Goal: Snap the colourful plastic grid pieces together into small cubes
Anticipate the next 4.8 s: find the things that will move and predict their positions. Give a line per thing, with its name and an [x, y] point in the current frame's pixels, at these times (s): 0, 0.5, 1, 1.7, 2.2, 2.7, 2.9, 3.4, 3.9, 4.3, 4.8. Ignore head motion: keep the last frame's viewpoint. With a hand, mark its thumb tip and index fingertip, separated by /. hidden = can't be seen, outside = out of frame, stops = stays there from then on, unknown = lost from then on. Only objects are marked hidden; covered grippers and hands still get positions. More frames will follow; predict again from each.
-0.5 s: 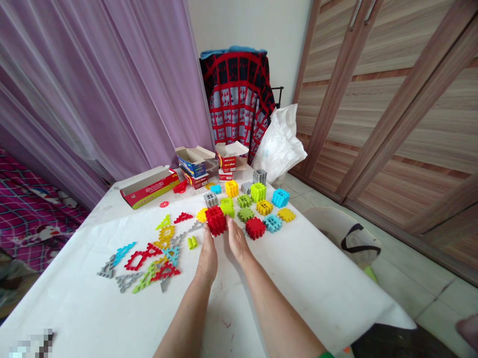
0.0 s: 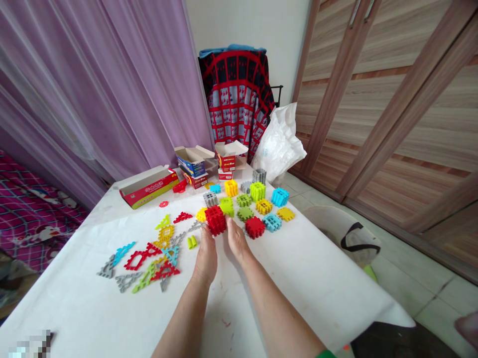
left hand: [200, 229]/[211, 218] [218, 230]/[200, 217] [217, 228]/[208, 205] [217, 225]/[208, 206] [217, 221]/[208, 204] [203, 238]/[196, 225] [198, 253]/[199, 242] [199, 260]/[204, 252] [199, 230]/[201, 219] [201, 230]/[205, 218] [202, 231]/[207, 219]
right hand: [229, 216]/[220, 213] [229, 217]/[219, 213] [230, 216]/[219, 213] [226, 218]/[222, 210] [225, 218]/[220, 211] [235, 217]/[227, 215] [233, 224]/[225, 225] [227, 242]/[221, 239] [226, 223]/[225, 210] stops

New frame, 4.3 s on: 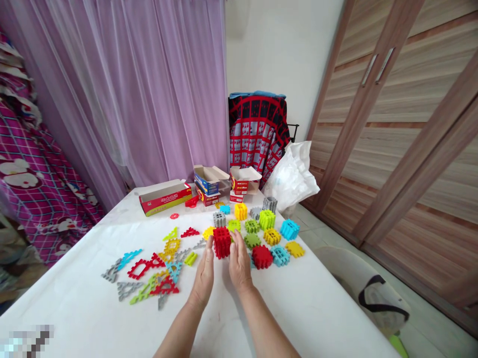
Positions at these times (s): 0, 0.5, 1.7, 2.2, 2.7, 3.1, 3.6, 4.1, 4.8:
red square frame piece: [140, 268] [140, 268] [140, 268] [140, 268] [143, 266] [135, 264] [172, 269] [190, 276] [187, 286]
left hand: [209, 248]/[214, 236] [210, 249]/[215, 238] [186, 283]/[188, 274] [143, 291]/[151, 283] [141, 276]/[142, 272] [134, 272]/[136, 272] [158, 268]/[165, 274] [181, 281]/[180, 289] [179, 283]/[179, 287]
right hand: [234, 244]/[233, 230] [233, 243]/[233, 229] [209, 278]/[208, 285] [212, 281]/[210, 289] [211, 282]/[209, 291] [212, 285]/[209, 292] [206, 281]/[203, 284] [190, 278]/[191, 279] [192, 283]/[191, 283]

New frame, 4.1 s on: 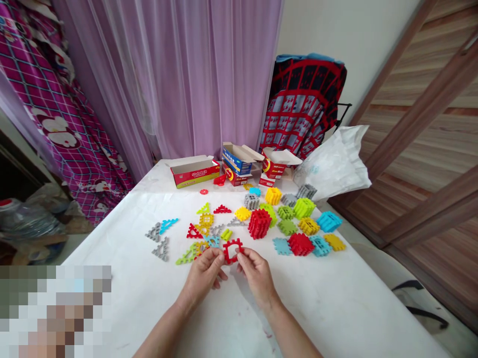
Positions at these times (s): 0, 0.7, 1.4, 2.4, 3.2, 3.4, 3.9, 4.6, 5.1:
red square frame piece: [233, 251] [230, 259] [243, 242] [262, 215] [260, 216] [260, 217] hidden hidden hidden
left hand: [228, 254]/[223, 260] [225, 256]/[221, 259] [217, 249]/[219, 253] [220, 253]/[223, 257] stops
right hand: [237, 253]/[233, 254] [236, 258]/[231, 257] [246, 254]/[254, 240] [262, 220]/[272, 216] [260, 220]/[272, 214] [271, 226]/[269, 223] [268, 229]/[261, 228] stops

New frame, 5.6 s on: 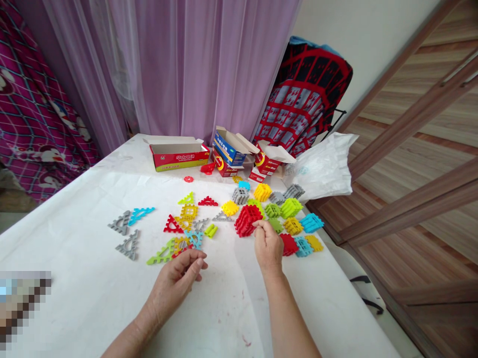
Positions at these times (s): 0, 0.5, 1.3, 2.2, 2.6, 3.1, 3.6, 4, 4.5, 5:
red cube of grid pieces: [247, 222] [247, 222] [247, 222] [241, 228] [240, 229] [241, 228] [241, 228] [247, 221] stops
left hand: [205, 259]/[204, 259] [204, 259]/[204, 258] [203, 257]/[202, 257] [201, 256]/[201, 256] [199, 257]/[201, 256] [200, 256]/[201, 256] [199, 256]/[201, 255] [198, 255]/[201, 255] [195, 251]/[199, 250] [226, 215]/[231, 207]
right hand: [260, 227]/[252, 226] [255, 232]/[246, 231] [250, 231]/[239, 202] [247, 232]/[224, 215] [244, 226]/[226, 215] [244, 231]/[226, 214] [245, 227]/[227, 214] [247, 214]/[234, 194] [281, 215]/[275, 202] [283, 213]/[263, 199]

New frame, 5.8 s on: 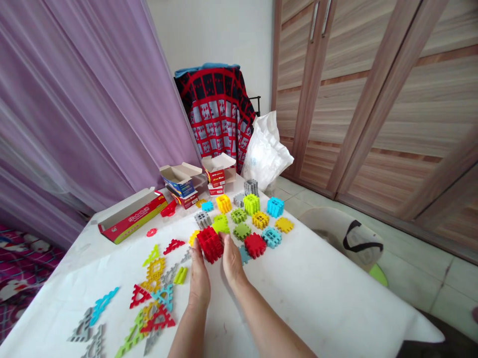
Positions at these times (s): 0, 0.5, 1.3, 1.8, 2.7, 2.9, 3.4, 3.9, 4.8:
right hand: [227, 233]/[213, 232] [223, 241]/[210, 241] [214, 248]/[209, 236] [219, 246]/[211, 235] [221, 245]/[212, 237] [227, 245]/[221, 236] [203, 264]/[222, 237] [202, 260]/[229, 234] [201, 257]/[229, 233]

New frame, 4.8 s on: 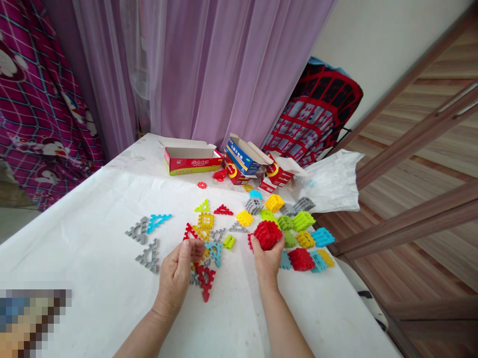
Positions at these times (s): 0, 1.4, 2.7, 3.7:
left hand: [190, 241]/[203, 245] [193, 241]/[202, 246] [241, 237]/[240, 224] [258, 234]/[258, 222]
right hand: [253, 235]/[281, 231] [256, 232]/[283, 229] [296, 247]/[273, 227] [299, 247]/[273, 226]

